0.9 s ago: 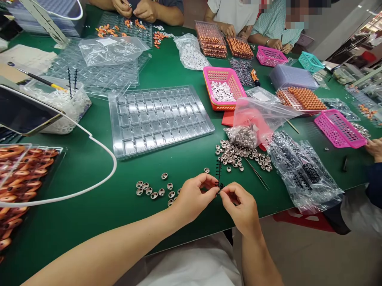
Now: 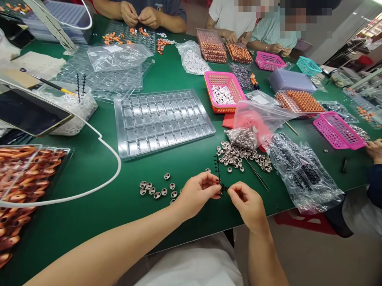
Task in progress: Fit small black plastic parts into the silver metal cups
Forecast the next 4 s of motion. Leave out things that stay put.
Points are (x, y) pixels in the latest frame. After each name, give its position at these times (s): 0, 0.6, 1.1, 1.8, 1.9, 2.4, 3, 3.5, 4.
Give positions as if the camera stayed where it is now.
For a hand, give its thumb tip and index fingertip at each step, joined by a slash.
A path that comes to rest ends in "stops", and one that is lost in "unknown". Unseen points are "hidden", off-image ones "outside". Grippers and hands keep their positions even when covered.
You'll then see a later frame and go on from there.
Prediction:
black plastic sprue with small parts: (218, 175) (217, 174) (220, 177) (220, 178) (219, 174) (220, 180) (228, 189) (235, 184) (217, 170)
left hand: (225, 188)/(220, 184) (222, 186)/(218, 182) (223, 188)/(220, 184) (227, 189)/(221, 185) (225, 187)/(220, 183) (219, 186)/(220, 183) (214, 190)/(219, 193) (226, 189)/(220, 172) (226, 185)/(221, 185)
right hand: (230, 190)/(230, 196) (231, 193)/(228, 194) (224, 194)/(224, 199) (229, 193)/(230, 200) (231, 190)/(230, 195) (230, 190)/(229, 193) (244, 189)/(241, 190) (240, 185)/(237, 189) (228, 192)/(226, 193)

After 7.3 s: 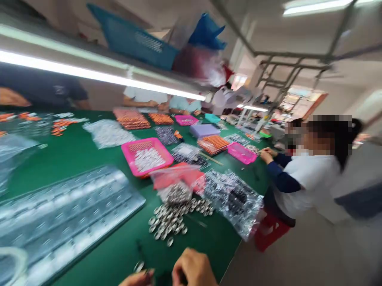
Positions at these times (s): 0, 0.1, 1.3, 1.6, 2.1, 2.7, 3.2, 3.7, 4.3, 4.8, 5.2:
black plastic sprue with small parts: hidden hidden (161, 266) (160, 268) (157, 275) (155, 268) (159, 270) (161, 270) (155, 271) (160, 268) (162, 268)
right hand: (179, 268)/(177, 273) (181, 267)/(177, 273) outside (164, 283)/outside outside (176, 270)/(173, 276) (163, 282)/outside (166, 281)/(167, 285) (177, 268)/(176, 276) (172, 274)/(170, 277) (166, 279)/(167, 285)

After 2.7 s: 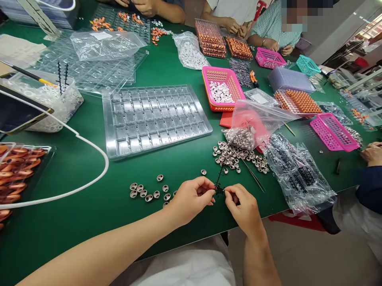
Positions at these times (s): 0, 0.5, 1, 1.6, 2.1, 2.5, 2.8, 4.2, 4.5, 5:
black plastic sprue with small parts: (217, 182) (220, 185) (221, 186) (218, 184) (219, 184) (222, 186) (223, 187) (223, 186) (223, 187) (218, 186)
left hand: (217, 191)/(215, 191) (217, 193)/(216, 193) (221, 194)/(218, 196) (218, 192)/(215, 194) (216, 193)/(215, 195) (217, 195)/(217, 199) (222, 199)/(219, 202) (216, 196)/(216, 200) (218, 198)/(218, 202) (218, 195)/(215, 196)

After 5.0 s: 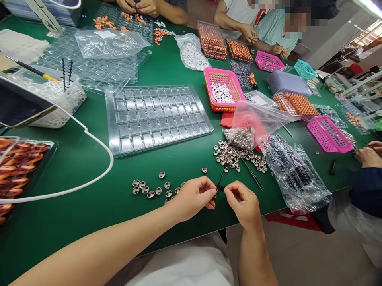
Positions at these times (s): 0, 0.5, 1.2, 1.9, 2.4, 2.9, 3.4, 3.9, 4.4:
black plastic sprue with small parts: (219, 183) (221, 182) (225, 189) (223, 190) (217, 183) (219, 184) (223, 187) (223, 196) (215, 186)
left hand: (219, 192)/(216, 193) (217, 192)/(216, 195) (226, 201)/(222, 195) (223, 194)/(220, 198) (218, 188)/(216, 193) (218, 190)/(216, 194) (221, 194)/(219, 198) (227, 198)/(221, 200) (218, 187)/(215, 191)

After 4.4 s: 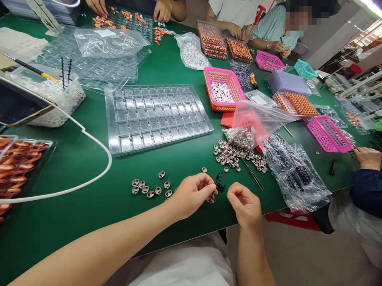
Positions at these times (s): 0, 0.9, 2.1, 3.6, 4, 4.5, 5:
black plastic sprue with small parts: (215, 186) (219, 184) (214, 191) (222, 199) (219, 197) (216, 183) (218, 186)
left hand: (218, 186)/(215, 191) (218, 189)/(216, 194) (220, 188)/(214, 192) (227, 199)/(220, 202) (223, 195)/(219, 199) (216, 185)/(214, 190) (218, 189)/(216, 194)
right hand: (229, 194)/(229, 199) (228, 189)/(227, 191) (228, 189)/(228, 195) (229, 188)/(229, 193) (231, 192)/(232, 198) (227, 190)/(225, 194) (230, 187)/(229, 189)

